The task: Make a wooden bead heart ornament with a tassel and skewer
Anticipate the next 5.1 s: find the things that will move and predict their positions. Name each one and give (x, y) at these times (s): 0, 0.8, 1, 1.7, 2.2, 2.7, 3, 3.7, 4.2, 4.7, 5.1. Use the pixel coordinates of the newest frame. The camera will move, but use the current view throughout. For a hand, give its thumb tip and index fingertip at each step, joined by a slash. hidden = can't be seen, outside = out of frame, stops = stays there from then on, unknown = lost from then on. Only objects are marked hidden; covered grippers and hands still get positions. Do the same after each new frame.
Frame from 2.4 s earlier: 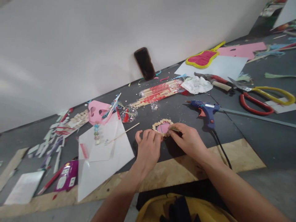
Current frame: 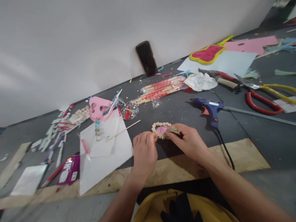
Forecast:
wooden bead heart with pink center: (162, 130) (153, 132) (153, 133) (153, 133) (154, 133) (153, 131) (153, 131) (153, 133) (153, 133) (151, 131) (151, 132)
pale green tassel: (173, 131) (159, 133) (156, 128) (156, 128) (160, 133) (159, 138) (158, 137) (158, 136) (158, 135) (143, 141) (145, 147)
left hand: (153, 138)/(157, 138) (148, 140)/(152, 141) (146, 140)/(150, 143) (146, 136)/(144, 136) (148, 138)/(144, 133) (148, 141)/(143, 135) (149, 143)/(143, 136) (151, 143)/(147, 139) (152, 144)/(152, 139) (151, 144)/(150, 139) (150, 145)/(151, 142)
right hand: (170, 132)/(166, 133) (158, 134)/(154, 133) (158, 134)/(153, 133) (156, 134)/(153, 135) (157, 140)/(154, 127) (156, 139)/(151, 134) (156, 140)/(152, 135) (161, 131)/(157, 132) (160, 130)/(154, 131) (156, 141)/(148, 140) (155, 143)/(146, 141)

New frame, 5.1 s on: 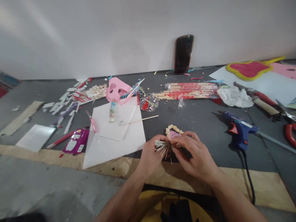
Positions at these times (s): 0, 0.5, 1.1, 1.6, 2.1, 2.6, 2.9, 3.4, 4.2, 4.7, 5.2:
wooden bead heart with pink center: (174, 133) (173, 133) (174, 134) (173, 133) (176, 139) stops
pale green tassel: (164, 147) (163, 149) (176, 148) (161, 150) (162, 151) (161, 151) (160, 150) (161, 153) (170, 154) (167, 154) (170, 152)
wooden skewer: (141, 120) (141, 120) (141, 120) (141, 120) (132, 118) (214, 175) (204, 176) (200, 177) (203, 178) (201, 177) (199, 175)
left hand: (169, 146)/(170, 143) (167, 146)/(170, 146) (169, 146)/(169, 141) (166, 149)/(169, 145) (165, 152)/(169, 145) (166, 149)/(167, 144) (166, 151)/(165, 144) (163, 152)/(165, 145) (165, 147)/(167, 147) stops
right hand: (177, 147)/(171, 141) (173, 146)/(161, 140) (178, 144)/(175, 143) (164, 138)/(159, 138) (149, 114)/(149, 116) (192, 159)/(188, 155) (186, 160)/(183, 157) (184, 162)/(180, 159) (185, 161)/(181, 158) (184, 159)/(179, 157) (181, 157)/(178, 155)

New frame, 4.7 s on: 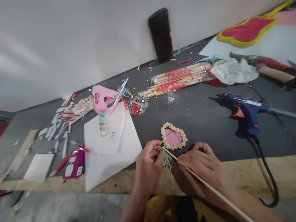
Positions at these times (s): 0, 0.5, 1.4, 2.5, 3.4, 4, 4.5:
wooden skewer: (207, 184) (204, 181) (203, 183) (205, 187) (198, 189) (195, 190) (194, 190)
left hand: (164, 152)/(162, 144) (163, 150)/(162, 145) (160, 145)/(161, 147) (158, 145)/(160, 146) stops
right hand: (184, 164)/(177, 163) (181, 162)/(176, 160) (182, 162)/(176, 161) (184, 163)/(177, 165) (184, 169)/(174, 165) (183, 171)/(172, 167) (182, 170)/(172, 166)

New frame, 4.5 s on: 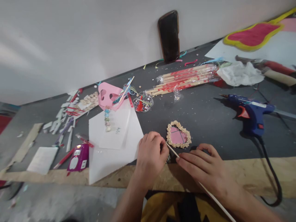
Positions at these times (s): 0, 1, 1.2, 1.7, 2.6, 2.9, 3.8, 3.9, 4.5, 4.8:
pale green tassel: (168, 157) (167, 154) (167, 154) (168, 154) (168, 152) (166, 152) (166, 152) (164, 152) (162, 153) (163, 154)
wooden skewer: (201, 184) (198, 180) (198, 181) (199, 179) (203, 179) (206, 183) (211, 188) (207, 186) (202, 181) (201, 180)
left hand: (162, 144)/(164, 145) (161, 140)/(164, 143) (162, 141)/(164, 144) (163, 142)/(165, 145) (162, 141)/(162, 136) (155, 137)/(159, 134) (163, 138)/(164, 140) (163, 138)/(163, 141) (162, 139)/(163, 141) (163, 140)/(164, 142)
right hand: (188, 166)/(177, 162) (185, 164)/(177, 161) (186, 164)/(177, 161) (186, 165)/(177, 161) (187, 162)/(179, 159) (189, 165)/(181, 163) (192, 169)/(184, 168) (187, 165)/(179, 165) (184, 160)/(177, 158) (184, 159)/(177, 158)

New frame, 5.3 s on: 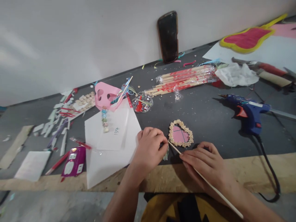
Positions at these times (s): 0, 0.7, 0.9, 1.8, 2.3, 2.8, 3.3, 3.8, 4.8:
wooden skewer: (205, 179) (214, 183) (214, 180) (218, 179) (213, 187) (208, 182) (205, 180) (205, 180) (223, 170)
right hand: (187, 159)/(180, 158) (191, 161)/(184, 160) (194, 163)/(186, 162) (214, 184)/(204, 173) (206, 183)/(196, 178) (201, 177)/(192, 174) (200, 176)/(190, 172) (199, 176)/(189, 171) (217, 172)/(205, 168)

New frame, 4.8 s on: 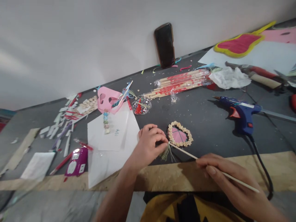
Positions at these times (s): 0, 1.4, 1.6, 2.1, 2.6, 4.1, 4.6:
wooden skewer: (213, 167) (210, 177) (209, 178) (205, 176) (204, 176) (207, 178) (209, 176)
right hand: (208, 169)/(198, 165) (205, 174)/(193, 169) (205, 175)/(193, 170) (201, 173)/(189, 168) (200, 174)/(188, 168) (202, 174)/(190, 169) (203, 173)/(191, 167)

